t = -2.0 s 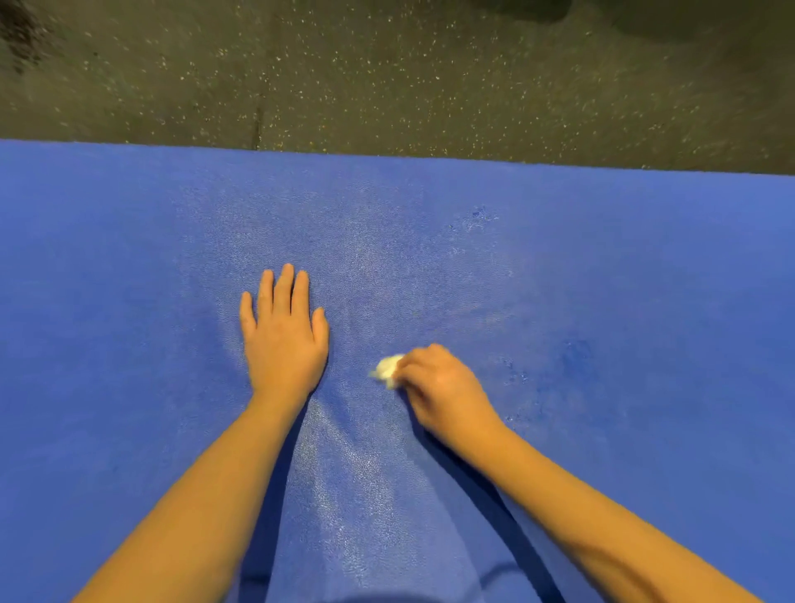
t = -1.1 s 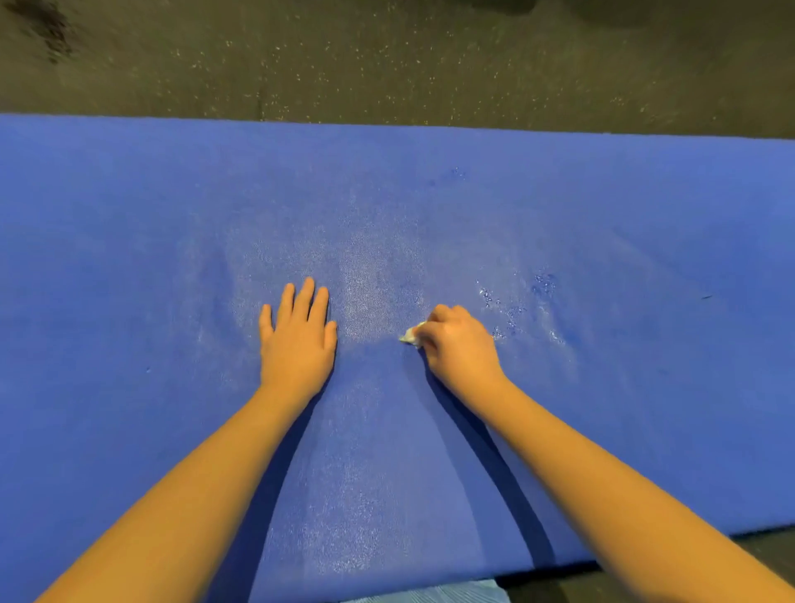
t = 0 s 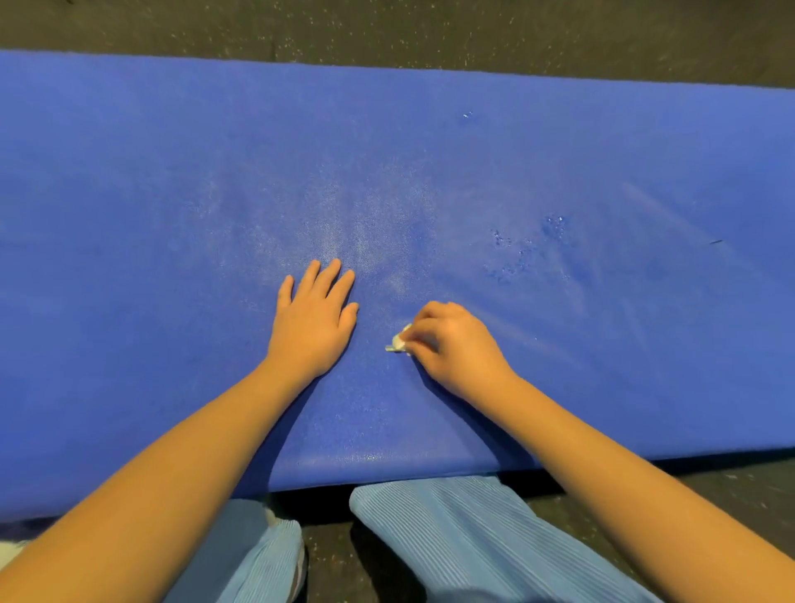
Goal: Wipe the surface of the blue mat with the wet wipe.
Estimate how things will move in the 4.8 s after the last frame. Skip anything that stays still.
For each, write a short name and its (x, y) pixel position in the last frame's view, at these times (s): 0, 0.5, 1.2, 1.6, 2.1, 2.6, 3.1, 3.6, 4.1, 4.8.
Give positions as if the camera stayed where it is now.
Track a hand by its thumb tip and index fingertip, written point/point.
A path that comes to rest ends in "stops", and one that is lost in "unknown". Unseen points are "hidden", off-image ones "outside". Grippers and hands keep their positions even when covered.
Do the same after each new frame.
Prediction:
white wet wipe: (399, 341) (384, 425) (481, 403) (457, 398) (449, 371) (470, 302) (422, 318) (451, 253) (432, 225) (452, 179)
left hand: (351, 298)/(346, 266) (350, 298)/(345, 265) (376, 299)/(348, 267) (374, 300)/(349, 265) (375, 300)/(350, 264) (376, 302)/(350, 267) (381, 301)/(352, 271) (356, 251)/(341, 222) (358, 253)/(341, 230) (358, 254)/(341, 230)
right hand: (401, 344)/(397, 345) (388, 432)/(380, 436) (483, 411)/(478, 414) (463, 401)/(454, 402) (459, 378)/(450, 375) (479, 310)/(464, 312) (434, 325)/(424, 332) (458, 260)/(453, 262) (437, 238)/(425, 238) (419, 211)/(434, 194)

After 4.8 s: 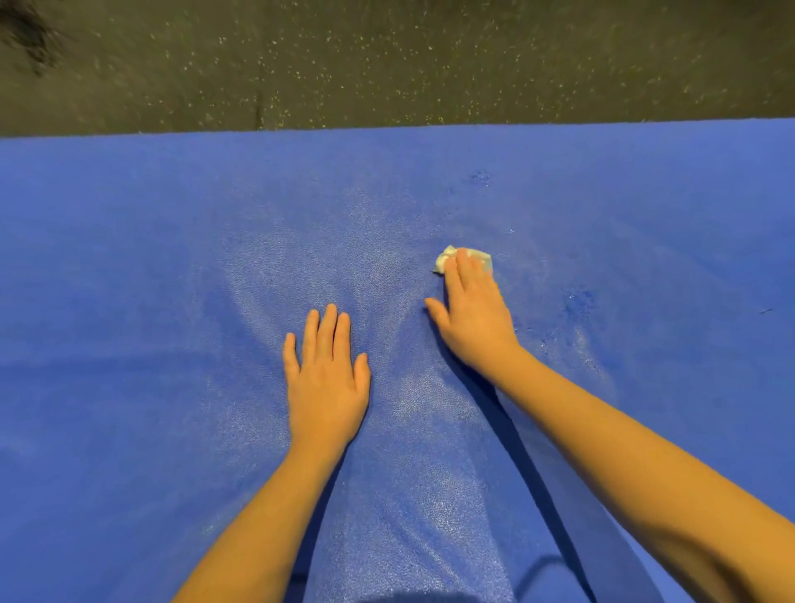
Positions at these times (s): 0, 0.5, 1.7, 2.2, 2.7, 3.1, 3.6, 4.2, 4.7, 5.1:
white wet wipe: (461, 259) (419, 277) (433, 193) (436, 142) (409, 145) (469, 144) (485, 169) (485, 218) (497, 259) (483, 310)
left hand: (359, 354)/(339, 320) (340, 285)/(325, 253) (348, 239)/(331, 217) (346, 242)/(331, 220) (345, 241)/(330, 218) (346, 239)/(329, 219) (360, 262)/(339, 239) (362, 263)/(342, 238) (414, 321)/(379, 268) (413, 318)/(379, 268)
right hand: (425, 298)/(441, 272) (415, 330)/(410, 285) (424, 231)/(426, 205) (399, 170)/(414, 156) (401, 180)/(401, 160) (455, 175)/(459, 153) (454, 195)/(463, 182) (479, 250)/(475, 225) (467, 299)/(472, 273) (467, 363)/(464, 315)

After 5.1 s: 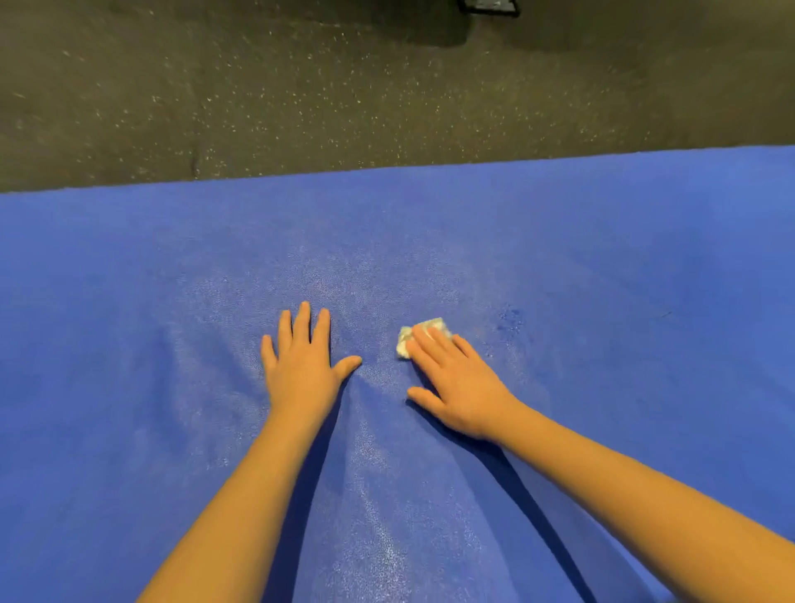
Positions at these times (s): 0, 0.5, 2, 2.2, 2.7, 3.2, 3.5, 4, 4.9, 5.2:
white wet wipe: (421, 337) (450, 378) (544, 561) outside (578, 550) (603, 562) (580, 581) outside outside outside
blue gym mat: (379, 358) (379, 358) (379, 358) (379, 358) (416, 346) (425, 336) (427, 329) (345, 388) (288, 414) (288, 414)
left hand: (357, 350)/(320, 305) (378, 400)/(341, 344) (429, 566)/(407, 490) outside/(432, 529) outside/(423, 543) outside/(422, 521) outside/(319, 579) outside outside (258, 581)/(245, 521)
right hand: (409, 390)/(406, 343) (452, 420)/(435, 377) (554, 602)/(523, 584) outside outside/(574, 566) (651, 601)/(590, 564) outside/(566, 583) outside outside outside

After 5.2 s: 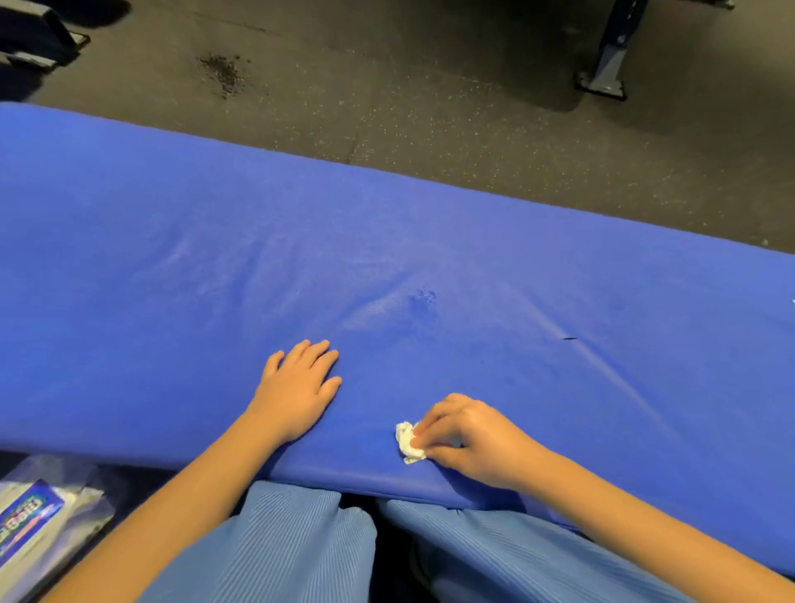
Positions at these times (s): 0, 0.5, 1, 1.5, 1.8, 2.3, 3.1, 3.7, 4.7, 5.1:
white wet wipe: (410, 441) (411, 359) (364, 362) (418, 349) (389, 349) (399, 302) (431, 285) (445, 291) (413, 292) (416, 290)
left hand: (339, 370)/(336, 346) (338, 372)/(336, 349) (335, 370)/(335, 349) (342, 356)/(342, 331) (343, 355)/(343, 333) (340, 364)/(337, 355) (358, 332)/(353, 308) (359, 329)/(355, 308) (382, 269)/(371, 258) (384, 271)/(371, 263)
right hand: (424, 448)/(413, 451) (428, 371)/(421, 380) (377, 373)/(375, 381) (429, 358)/(427, 365) (400, 363)/(400, 368) (412, 310)/(407, 313) (431, 291)/(435, 295) (449, 294)/(450, 295) (419, 293)/(416, 289) (426, 299)/(421, 292)

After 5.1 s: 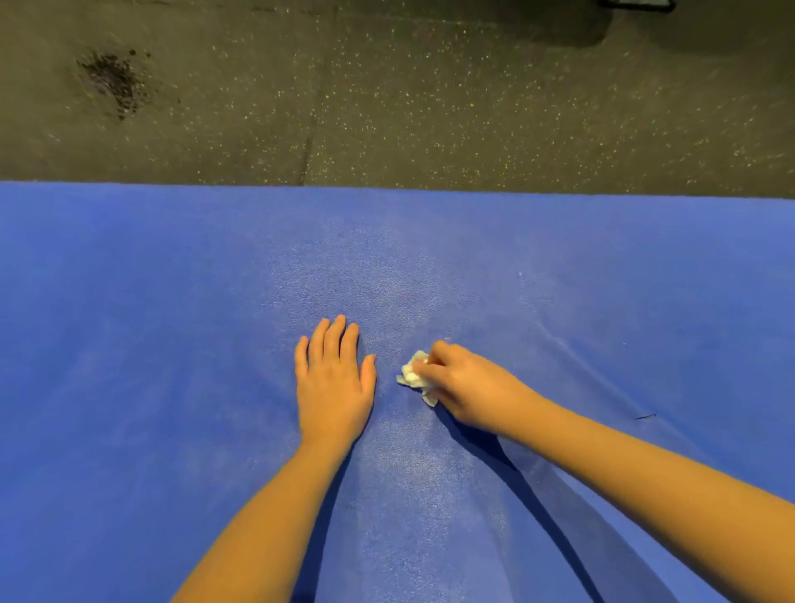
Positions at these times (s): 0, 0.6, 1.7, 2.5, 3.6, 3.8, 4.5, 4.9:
white wet wipe: (417, 375) (432, 285) (442, 234) (359, 202) (431, 252) (485, 236) (497, 304) (458, 307)
left hand: (368, 357)/(350, 338) (353, 328)/(346, 321) (352, 314)/(340, 291) (351, 313)/(339, 291) (356, 307)/(343, 290) (387, 311)/(373, 286) stops
right hand: (433, 389)/(425, 377) (436, 302)/(442, 304) (448, 244)/(450, 253) (368, 219)/(363, 225) (440, 275)/(442, 281) (493, 245)/(497, 256) (513, 323)/(508, 325) (478, 337)/(466, 325)

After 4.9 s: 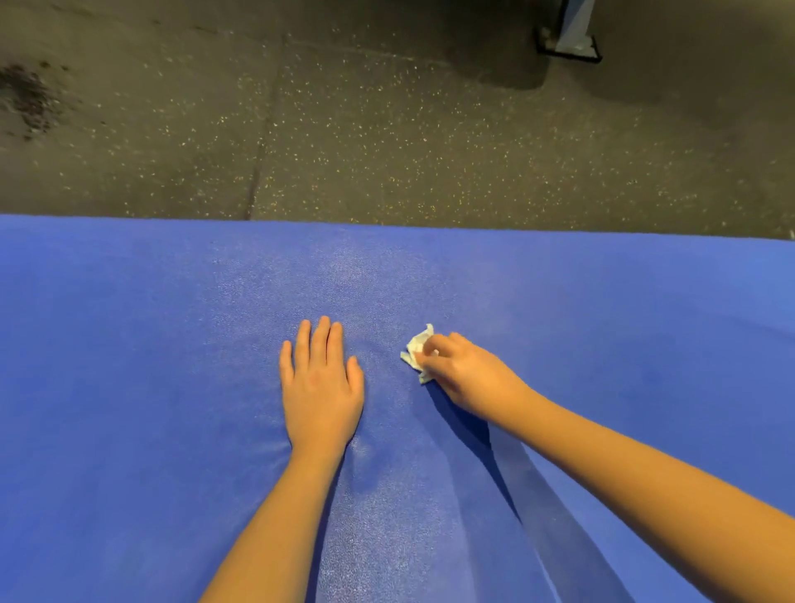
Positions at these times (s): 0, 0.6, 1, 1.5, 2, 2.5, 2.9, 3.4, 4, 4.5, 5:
white wet wipe: (419, 352) (433, 344) (428, 375) (442, 399) (450, 398) (448, 456) (459, 472) (492, 450) (483, 584) (476, 584) outside
left hand: (345, 357)/(329, 331) (346, 358)/(329, 332) (356, 393)/(333, 359) (359, 392)/(336, 358) (359, 392)/(336, 357) (358, 392)/(334, 357) (358, 392)/(334, 357) (355, 398)/(336, 362) (408, 469)/(388, 421) (402, 516)/(391, 467) (388, 554)/(387, 499)
right hand: (440, 382)/(428, 371) (436, 364)/(442, 369) (436, 392)/(440, 401) (448, 411)/(459, 419) (453, 403)/(459, 409) (461, 475)/(462, 468) (469, 484)/(467, 483) (498, 450)/(500, 457) (490, 597)/(481, 590) (475, 584)/(478, 588) outside

